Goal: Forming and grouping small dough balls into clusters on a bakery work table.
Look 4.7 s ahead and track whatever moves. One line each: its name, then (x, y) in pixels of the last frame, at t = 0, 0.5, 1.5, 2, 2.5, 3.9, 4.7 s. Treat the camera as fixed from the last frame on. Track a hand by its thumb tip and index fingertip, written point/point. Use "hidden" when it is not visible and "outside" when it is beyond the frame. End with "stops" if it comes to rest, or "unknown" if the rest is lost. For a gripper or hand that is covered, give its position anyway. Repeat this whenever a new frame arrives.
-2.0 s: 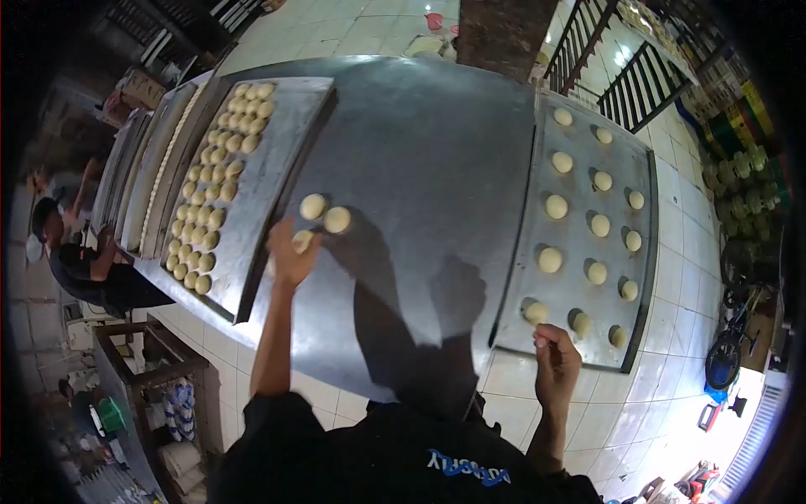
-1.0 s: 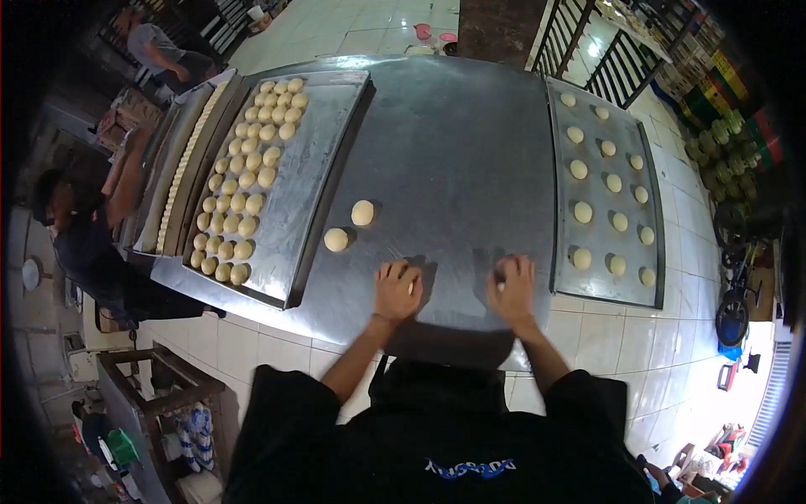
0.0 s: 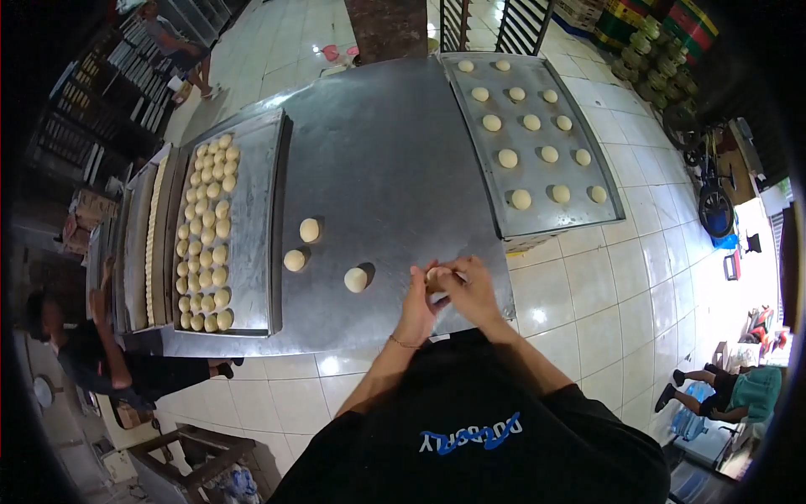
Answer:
round dough ball: (437, 278) (494, 231) (534, 70) stops
round dough ball: (356, 280) (356, 280) (356, 280) (356, 280) (356, 280) hidden (302, 298)
left hand: (406, 267)/(426, 261) (513, 213)/(514, 209) (517, 76)/(501, 57) (400, 166)/(382, 152) (405, 163)/(384, 150) (363, 271)/(355, 265) (304, 287)/(283, 289)
right hand: (454, 273)/(455, 265) (528, 225)/(524, 213) (587, 109)/(586, 101) (527, 79)/(535, 73) (475, 66)/(481, 55) (546, 281)/(545, 281) (318, 236)/(310, 222)

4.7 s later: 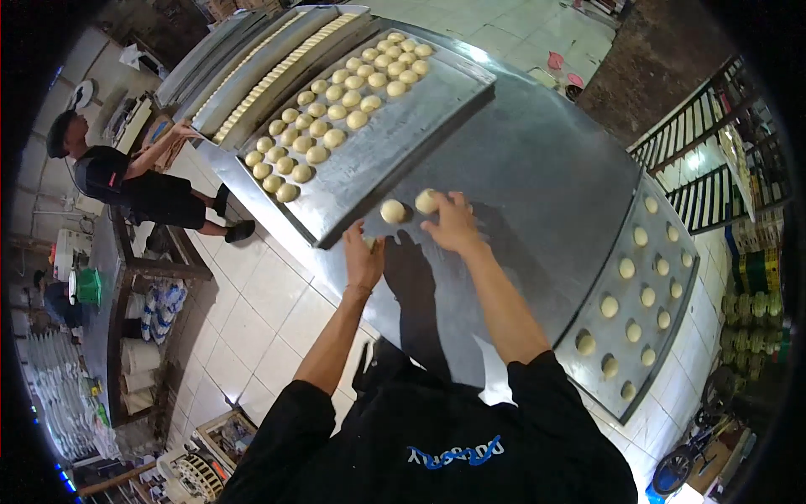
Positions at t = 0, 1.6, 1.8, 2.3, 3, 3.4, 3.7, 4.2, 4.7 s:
cluster of dough balls: hidden (352, 123) (346, 134) (418, 225) (357, 292) (328, 308) (344, 278) (332, 285) (237, 250)
left hand: (381, 239)/(363, 222) (334, 163)/(329, 139) (339, 151)/(339, 134) (411, 235)/(410, 212) (305, 185)/(314, 168) (318, 173)/(323, 158) (309, 220)/(314, 202) (300, 242)/(310, 224) (212, 253)/(242, 244)
right hand: (433, 215)/(438, 196) (344, 135)/(362, 114) (340, 136)/(359, 127) (426, 240)/(443, 217) (381, 287)/(352, 268) (352, 319)/(333, 286) (363, 289)/(352, 255) (348, 299)/(339, 258) (234, 267)/(245, 236)

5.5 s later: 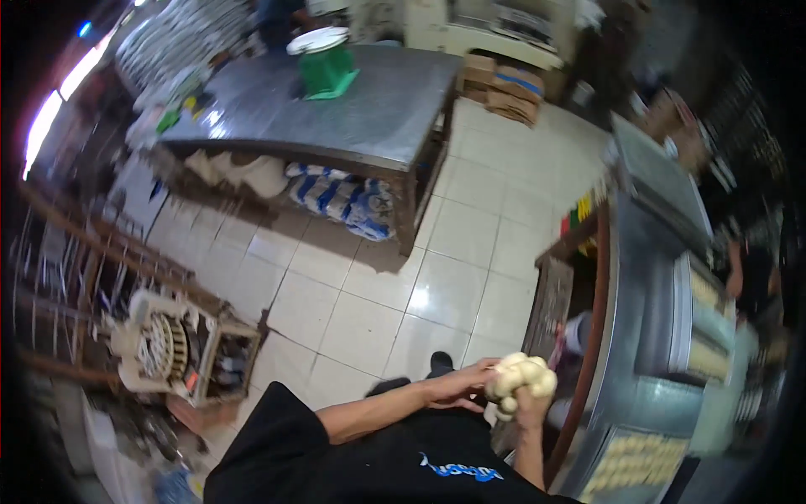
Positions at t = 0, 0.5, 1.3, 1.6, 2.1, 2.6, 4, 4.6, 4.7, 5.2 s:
cluster of dough balls: (520, 382) (291, 210) (271, 114) (263, 127) (264, 139) (324, 197) (681, 274) (662, 280) stops
left hand: (487, 367)/(501, 367) (279, 214)/(295, 203) (273, 105)/(286, 112) (274, 113)/(278, 127) (277, 125)/(276, 144) (345, 173)/(340, 205) (682, 295)/(674, 298) (674, 284)/(674, 279) (666, 277)/(667, 273) (680, 296)/(674, 306)
right hand: (511, 384)/(518, 363) (294, 216)/(283, 192) (256, 114)/(280, 97) (248, 120)/(271, 111) (246, 129)/(272, 127) (315, 188)/(339, 211) (684, 298)/(682, 301) (662, 286)/(665, 291) (654, 280)/(659, 283) (682, 303)/(685, 305)

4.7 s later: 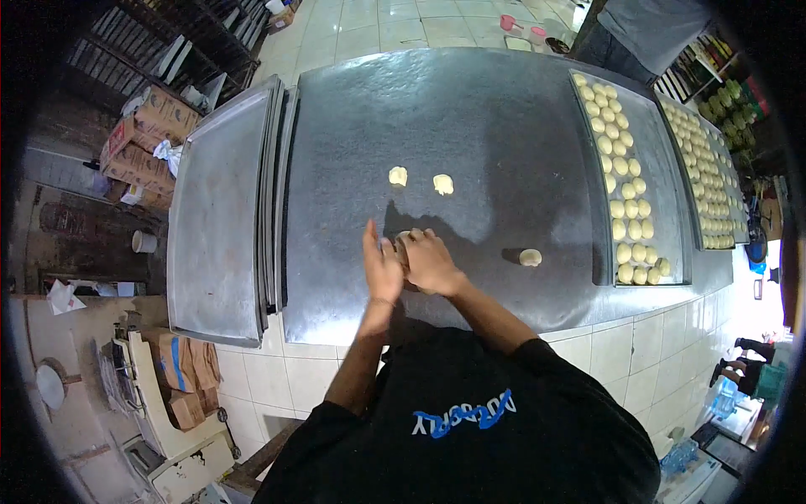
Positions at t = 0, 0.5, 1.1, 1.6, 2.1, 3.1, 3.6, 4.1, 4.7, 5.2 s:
torn dough piece: hidden hidden (422, 310) (476, 158) stops
torn dough piece: hidden hidden hidden hidden hidden (321, 211) (320, 265) stops
torn dough piece: hidden hidden hidden hidden hidden hidden hidden hidden (387, 273) (336, 196)
left hand: (397, 239)/(380, 222) (456, 253)/(463, 242) (360, 158)/(361, 164) (446, 271)/(448, 248) (461, 238)/(475, 247) (306, 195)/(314, 185) (437, 267)/(452, 269) (322, 238)/(321, 241) (368, 247)/(373, 263) (379, 230)/(366, 206)
right hand: (407, 261)/(407, 243) (477, 262)/(475, 245) (437, 274)/(431, 263) (477, 291)/(488, 269) (480, 251)/(487, 249) (562, 185)/(547, 172) (449, 287)/(452, 275) (426, 241)/(412, 255) (380, 281)/(384, 279) (483, 277)/(489, 261)

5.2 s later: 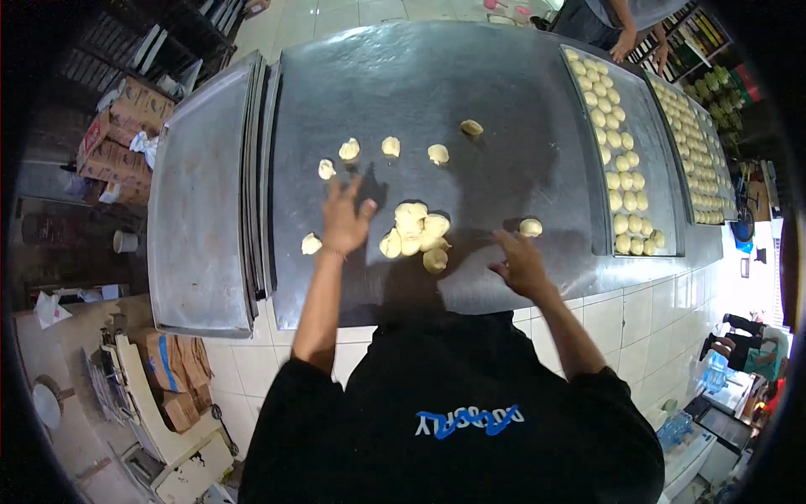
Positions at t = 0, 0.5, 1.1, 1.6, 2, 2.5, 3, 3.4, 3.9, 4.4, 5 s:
small rounded dough piece: (530, 228) (518, 217) (530, 228) stops
torn dough piece: hidden hidden hidden hidden hidden (378, 323) (467, 163) stops
left hand: (373, 202)/(358, 178) (439, 216)/(435, 188) (437, 212)/(431, 225) (410, 235)/(425, 232) (433, 226)/(443, 235) (375, 141)/(368, 160) (426, 246)/(426, 224) (464, 251)/(468, 250) (442, 254)/(453, 262) (435, 206)/(439, 227) (407, 246)/(390, 219)
right hand: (486, 247)/(491, 230) (534, 212)/(517, 214) (441, 277)/(437, 277) (497, 263)/(501, 245) (457, 233)/(459, 233) (420, 254)/(415, 248) (441, 271)/(455, 255) (470, 277)/(472, 251) (455, 269)/(457, 263) (450, 242)/(447, 257) (446, 265)/(450, 248)

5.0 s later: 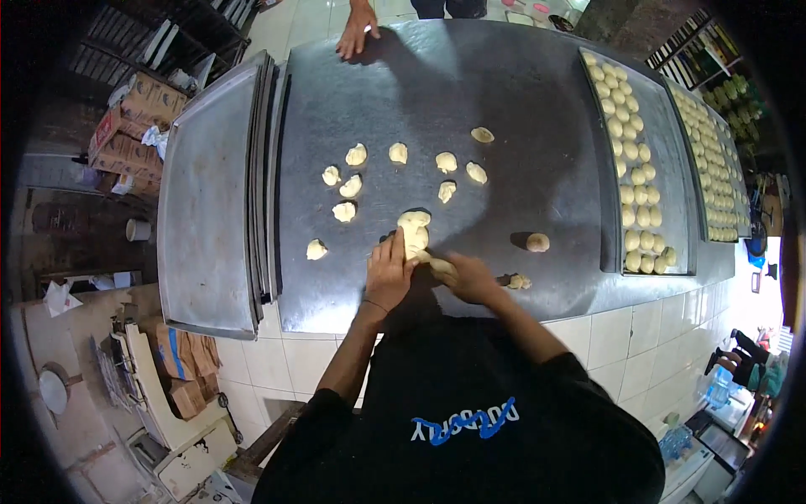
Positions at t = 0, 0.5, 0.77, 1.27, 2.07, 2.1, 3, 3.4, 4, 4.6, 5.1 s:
cluster of dough balls: (413, 237) (402, 253) (402, 253) (400, 247) (427, 279) (427, 279) (427, 279) hidden hidden hidden hidden
small dough scrap: (519, 281) (519, 281) (519, 281) (519, 281) (519, 281) (519, 281) (519, 281) (519, 281) (515, 290) (524, 304) (524, 304)
torn dough piece: hidden hidden (387, 450) (400, 193) stops
torn dough piece: hidden hidden hidden hidden (385, 206) (361, 194) (370, 205) stops
torn dough piece: hidden hidden hidden hidden (406, 356) (409, 348) (469, 190) stops
soft dough lump: hidden hidden hidden hidden hidden hidden (463, 288) (435, 270) (390, 252) (430, 282) (402, 236)
left hand: (411, 257)/(396, 228) (454, 256)/(460, 256) (350, 195)/(355, 205) (423, 258)/(414, 229) (398, 198)/(398, 216) (379, 187)/(378, 205) (454, 258)/(471, 264) (407, 239)/(425, 257) (366, 230)/(394, 242) (439, 257)/(453, 275) (410, 220)/(411, 240)
right hand: (450, 277)/(455, 259) (458, 269)/(465, 258) (394, 353)/(398, 337) (452, 236)/(457, 230) (432, 275)/(438, 286) (428, 284)/(437, 292) (461, 276)/(471, 268) (443, 268)/(438, 262) (514, 287)/(517, 280) (454, 275)/(458, 266) (436, 340)/(434, 325)

